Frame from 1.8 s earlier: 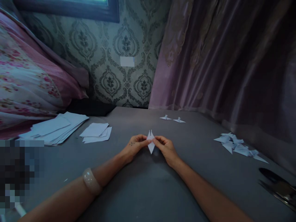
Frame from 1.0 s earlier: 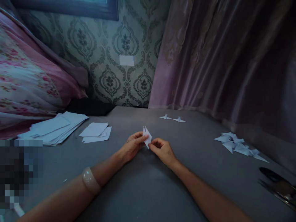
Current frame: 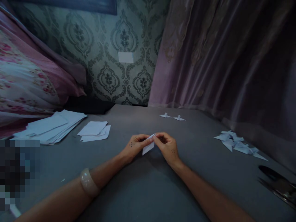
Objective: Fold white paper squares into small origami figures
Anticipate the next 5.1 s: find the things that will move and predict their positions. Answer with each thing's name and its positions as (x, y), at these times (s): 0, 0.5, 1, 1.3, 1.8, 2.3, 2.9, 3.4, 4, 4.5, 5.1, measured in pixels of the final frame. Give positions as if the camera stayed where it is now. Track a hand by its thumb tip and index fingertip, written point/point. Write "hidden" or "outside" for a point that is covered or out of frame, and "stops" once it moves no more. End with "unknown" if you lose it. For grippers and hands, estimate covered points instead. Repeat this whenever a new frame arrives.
left hand: (154, 139)/(155, 139) (154, 139)/(155, 140) (153, 138)/(155, 139) (153, 139)/(156, 140) (154, 139)/(154, 140) (155, 141)/(155, 143) (154, 142)/(154, 145) (148, 139)/(147, 136) (145, 149)/(147, 148) (146, 145)/(143, 149) (145, 145)/(147, 147)
right hand: (154, 136)/(155, 138) (154, 137)/(158, 132) (153, 137)/(153, 137) (154, 136)/(154, 139) (155, 135)/(154, 135) (154, 136)/(153, 140) (155, 135)/(152, 138) (153, 145)/(148, 140) (150, 148)/(149, 148) (152, 145)/(151, 148) (151, 146)/(149, 146)

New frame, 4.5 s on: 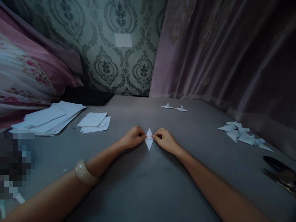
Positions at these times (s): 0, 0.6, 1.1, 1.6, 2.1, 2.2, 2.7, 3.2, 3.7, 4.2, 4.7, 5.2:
white origami paper figure: (149, 140) (149, 141) (150, 140) (151, 141) (150, 127) (150, 128) (152, 136) (150, 139) (151, 135) stops
left hand: (147, 136)/(145, 141) (146, 136)/(148, 138) (149, 141)/(149, 142) (149, 140)/(149, 141) (148, 126)/(149, 127) (150, 127)/(150, 128) (153, 131)/(151, 130) (147, 137)/(150, 133) (147, 138)/(149, 139) (148, 135)/(147, 139) (147, 136)/(148, 137) (148, 139)/(148, 140)
right hand: (153, 136)/(153, 139) (153, 137)/(150, 137) (158, 142)/(151, 142) (159, 138)/(153, 137) (155, 128)/(153, 131) (154, 128)/(152, 131) (154, 131)/(153, 132) (155, 138)/(152, 136) (154, 139)/(151, 139) (155, 136)/(154, 139) (154, 137)/(153, 137) (155, 141)/(153, 140)

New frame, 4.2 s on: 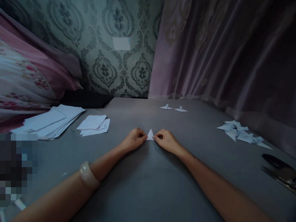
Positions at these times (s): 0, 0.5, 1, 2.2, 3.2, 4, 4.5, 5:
left hand: (148, 137)/(147, 140) (147, 137)/(147, 138) (148, 140)/(148, 142) (150, 140)/(149, 142) (151, 130)/(151, 128) (151, 128)/(151, 129) (151, 128)/(151, 129) (151, 129)/(153, 130)
right hand: (154, 137)/(153, 140) (153, 138)/(153, 138) (155, 142)/(152, 141) (151, 141)/(151, 142) (155, 129)/(154, 131) (153, 131)/(152, 132) stops

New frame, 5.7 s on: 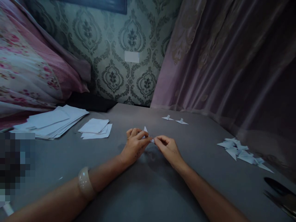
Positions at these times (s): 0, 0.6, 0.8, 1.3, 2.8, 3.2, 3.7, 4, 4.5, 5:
white origami paper figure: (147, 136) (146, 136) (146, 137) (148, 138) (149, 147) (149, 147) (149, 147) (148, 146) (148, 146) (149, 140)
left hand: (150, 141)/(155, 139) (149, 142)/(153, 140) (150, 143)/(153, 141) (152, 144)/(154, 143) (155, 142)/(155, 143) (156, 141)/(156, 143) (155, 140)/(154, 140) (153, 138)/(153, 138) (154, 139)/(154, 138) (151, 138)/(149, 137)

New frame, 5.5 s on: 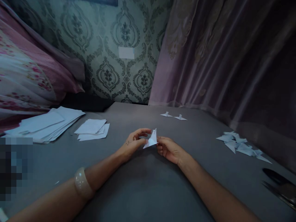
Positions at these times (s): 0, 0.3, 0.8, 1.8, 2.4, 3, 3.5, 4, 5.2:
white origami paper figure: (152, 141) (151, 145) (149, 144) (149, 140) (151, 141) (147, 145) (147, 145) (145, 142) (140, 140)
left hand: (147, 141)/(151, 132) (154, 143)/(154, 140) (151, 140)/(150, 140) (153, 142)/(153, 143) (153, 143)/(153, 142) (152, 141)/(152, 142) (153, 140)/(152, 141) (149, 135)/(148, 135) (139, 139)/(136, 142)

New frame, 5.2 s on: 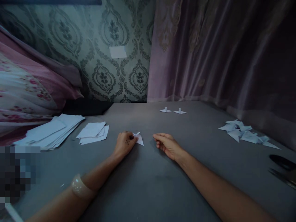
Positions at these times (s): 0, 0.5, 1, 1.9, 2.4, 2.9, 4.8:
white origami paper figure: (138, 139) (140, 137) (138, 137) (135, 137) (141, 127) (150, 110) (146, 110)
right hand: (152, 135)/(155, 137) (151, 137)/(153, 139) (150, 139)/(149, 140) (137, 138)/(141, 139) (145, 127)/(147, 127) (153, 112)/(153, 112) (148, 140)/(146, 139)

